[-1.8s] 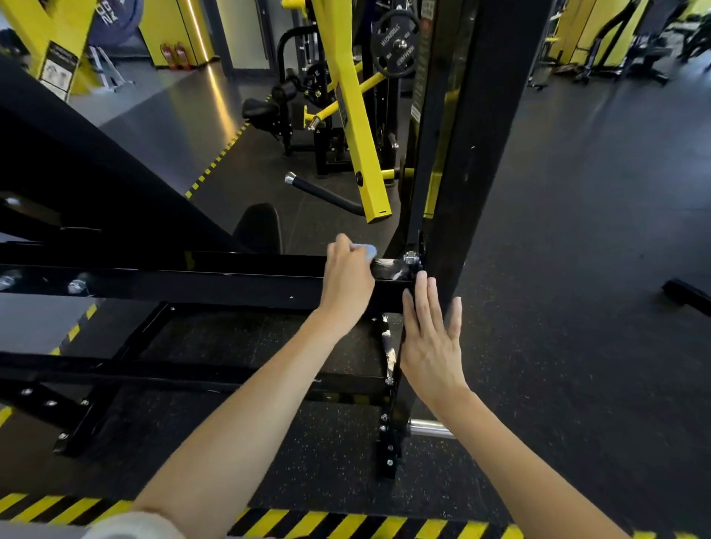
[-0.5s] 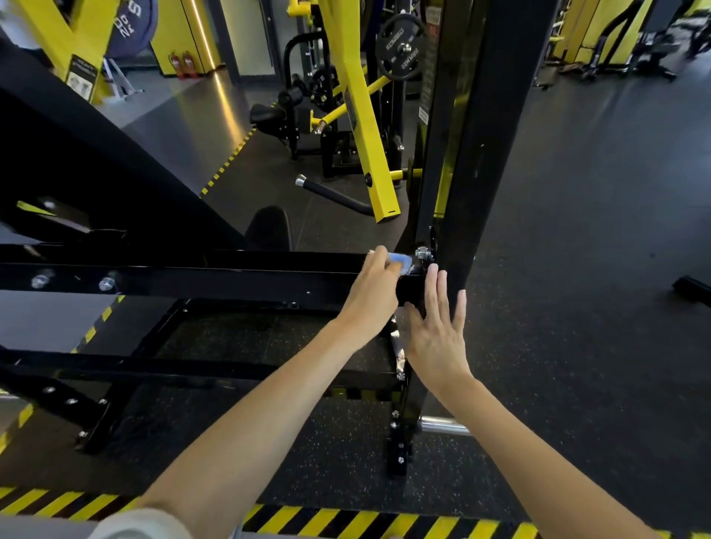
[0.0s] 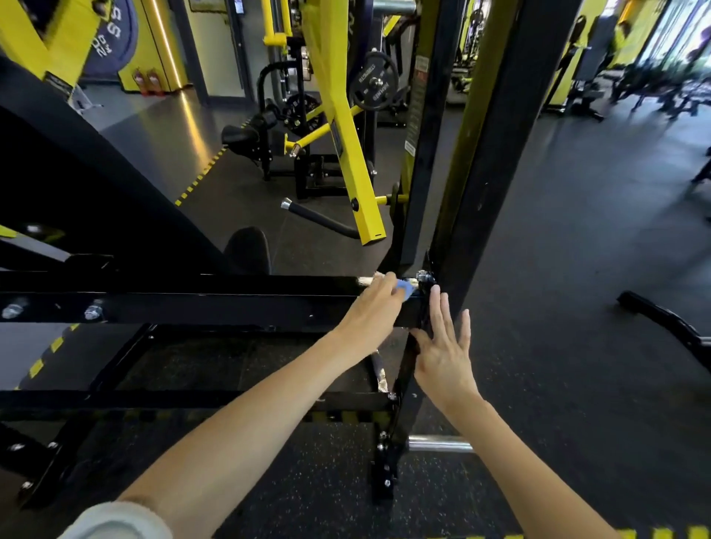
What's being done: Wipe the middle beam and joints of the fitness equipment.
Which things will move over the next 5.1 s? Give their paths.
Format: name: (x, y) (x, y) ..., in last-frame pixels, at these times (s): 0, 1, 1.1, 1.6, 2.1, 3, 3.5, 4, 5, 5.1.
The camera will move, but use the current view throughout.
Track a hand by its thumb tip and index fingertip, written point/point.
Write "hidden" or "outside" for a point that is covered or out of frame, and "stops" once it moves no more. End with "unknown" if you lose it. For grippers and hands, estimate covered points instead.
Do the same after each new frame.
blue and white cloth: (403, 288) (410, 278) (414, 289) (411, 340) (224, 388) outside outside outside outside outside
left hand: (381, 303)/(397, 290) (400, 292)/(410, 272) (403, 305)/(413, 285) (405, 342)/(402, 343) (223, 370)/(234, 355) outside/(11, 407) outside outside outside outside
right hand: (421, 340)/(419, 344) (426, 352)/(425, 354) (426, 357)/(425, 356) (427, 351)/(425, 345) (242, 372)/(244, 376) outside outside outside outside outside

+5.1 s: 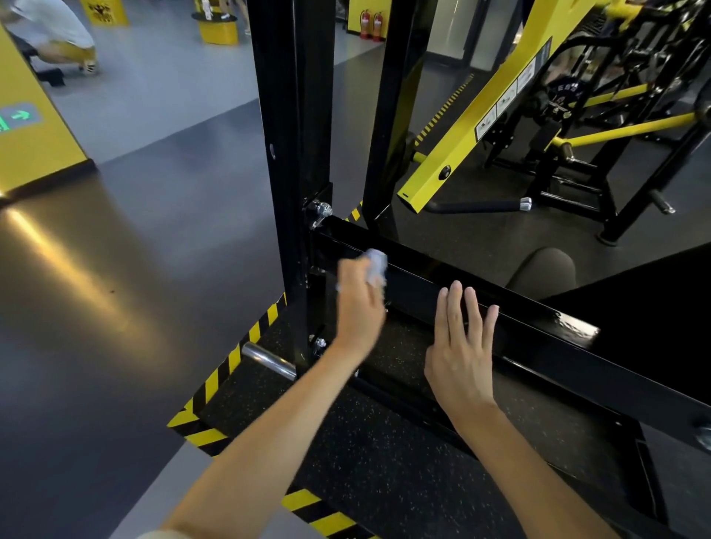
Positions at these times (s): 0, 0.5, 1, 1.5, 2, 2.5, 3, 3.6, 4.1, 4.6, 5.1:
blue and white cloth: (374, 268) (328, 254) (406, 276) (466, 319) (486, 338) (513, 339) (510, 337) (581, 362) (671, 421) (689, 412) outside
left hand: (371, 270)/(374, 270) (329, 253)/(332, 247) (408, 286)/(406, 273) (470, 327)/(468, 314) (492, 347)/(494, 339) (510, 345)/(512, 337) (514, 341)/(504, 333) (584, 371)/(567, 346) (683, 436)/(695, 413) (704, 433)/outside outside
right hand: (445, 341)/(453, 291) (456, 348)/(459, 296) (511, 403)/(546, 348) (512, 407)/(544, 348) (514, 409)/(547, 350) (601, 461)/(646, 400) (608, 462)/(648, 402) (654, 491)/outside (680, 506)/outside outside outside

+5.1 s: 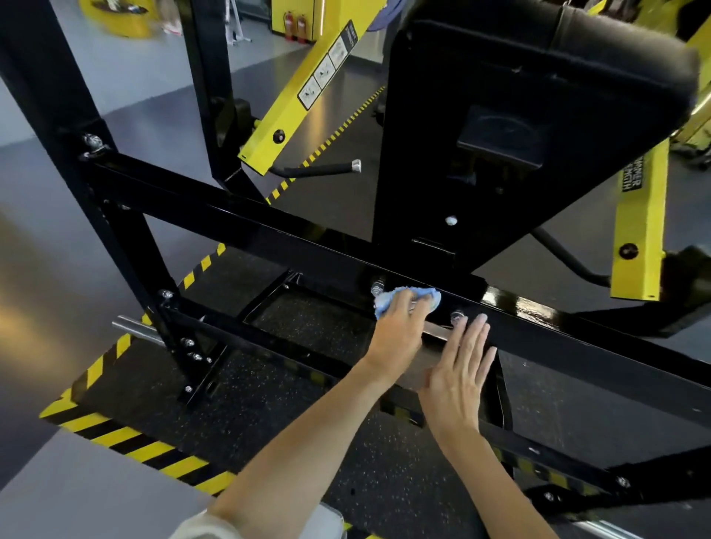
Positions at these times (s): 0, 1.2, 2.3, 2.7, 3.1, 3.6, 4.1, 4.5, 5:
blue and white cloth: (408, 299) (429, 323) (419, 319) (503, 361) (497, 356) (439, 337) (520, 351) (528, 332) (512, 339)
left hand: (414, 318)/(427, 300) (426, 334)/(437, 316) (409, 307)/(411, 299) (492, 355)/(495, 340) (488, 343)/(478, 336) (431, 334)/(427, 323) (507, 341)/(510, 334) (527, 342)/(523, 324) (526, 349)/(529, 331)
right hand: (438, 379)/(468, 320) (464, 381)/(478, 325) (487, 404)/(515, 349) (523, 396)/(546, 347) (555, 406)/(563, 353) (546, 404)/(564, 351) (538, 398)/(561, 351) (554, 411)/(578, 363) (565, 418)/(582, 361)

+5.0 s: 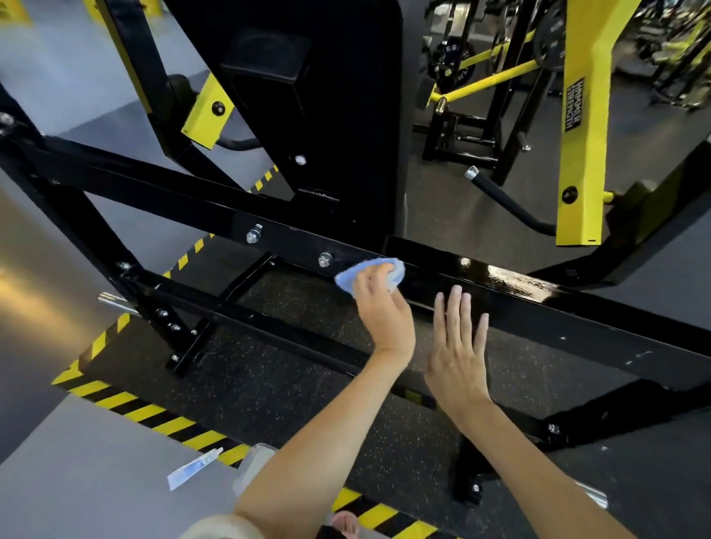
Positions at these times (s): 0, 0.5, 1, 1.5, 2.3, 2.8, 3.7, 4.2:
blue and white cloth: (371, 275) (399, 297) (356, 304) (362, 327) (351, 330) (351, 335) (333, 244) (309, 317)
left hand: (386, 284)/(387, 266) (402, 293)/(402, 284) (357, 304)/(364, 295) (356, 330)/(359, 304) (335, 345)/(340, 358) (322, 356)/(349, 348) (348, 249)/(341, 239) (287, 327)/(290, 316)
right hand: (441, 353)/(447, 295) (433, 356)/(434, 301) (347, 329)/(367, 301) (370, 332)/(369, 321) (359, 340)/(347, 342) (385, 351)/(369, 345) (423, 343)/(415, 299) (434, 356)/(420, 307)

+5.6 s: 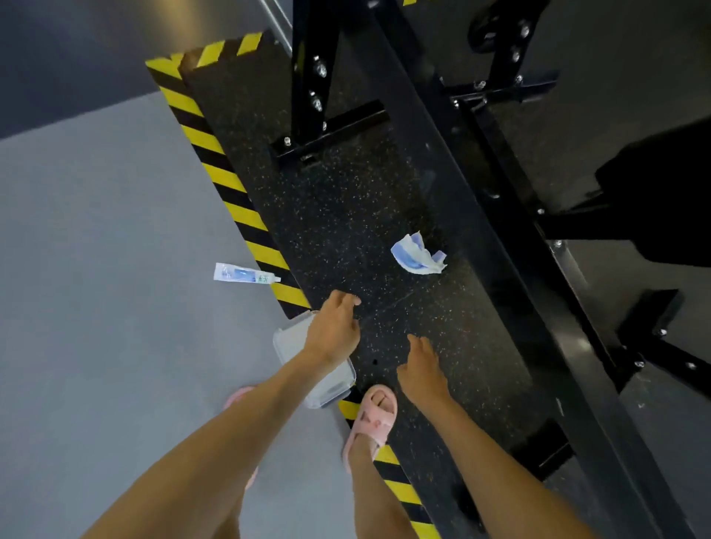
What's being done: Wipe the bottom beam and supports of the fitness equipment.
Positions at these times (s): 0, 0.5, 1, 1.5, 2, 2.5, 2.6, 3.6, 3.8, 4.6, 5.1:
blue and white cloth: (418, 256) (418, 256) (381, 277) (366, 301) (629, 491) outside outside hidden hidden hidden hidden
left hand: (351, 315)/(357, 298) (357, 282)/(362, 270) (348, 288)/(351, 279) (349, 289)/(341, 302) outside/(585, 466) outside outside unknown
right hand: (405, 362)/(412, 334) (401, 288)/(407, 275) (391, 273)/(391, 273) (396, 297)/(407, 271) outside outside unknown

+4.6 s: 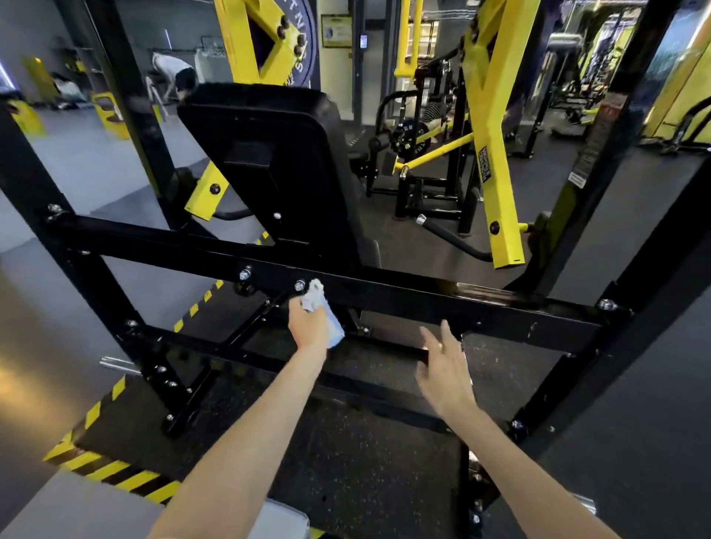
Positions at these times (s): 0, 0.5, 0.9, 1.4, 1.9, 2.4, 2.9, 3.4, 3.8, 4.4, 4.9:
blue and white cloth: (322, 312) (372, 287) (406, 305) (384, 293) (423, 332) (326, 279) (307, 281) (448, 332) (404, 297) (422, 328) (549, 345)
left hand: (320, 307)/(313, 304) (369, 303)/(364, 286) (400, 317)/(399, 305) (384, 307)/(384, 291) (415, 330)/(419, 320) (326, 291)/(325, 283) (306, 296)/(305, 289) (435, 322)/(439, 320) (402, 303)/(402, 294) (419, 330)/(420, 324) (539, 352)/(542, 342)
right hand: (423, 363)/(425, 328) (473, 360)/(476, 309) (470, 348)/(482, 306) (471, 350)/(485, 303) (477, 356)/(483, 304) (458, 358)/(467, 305) (454, 352)/(465, 304) (465, 360)/(473, 307) (516, 372)/(540, 322) (544, 387)/(570, 336) (557, 381)/(573, 337)

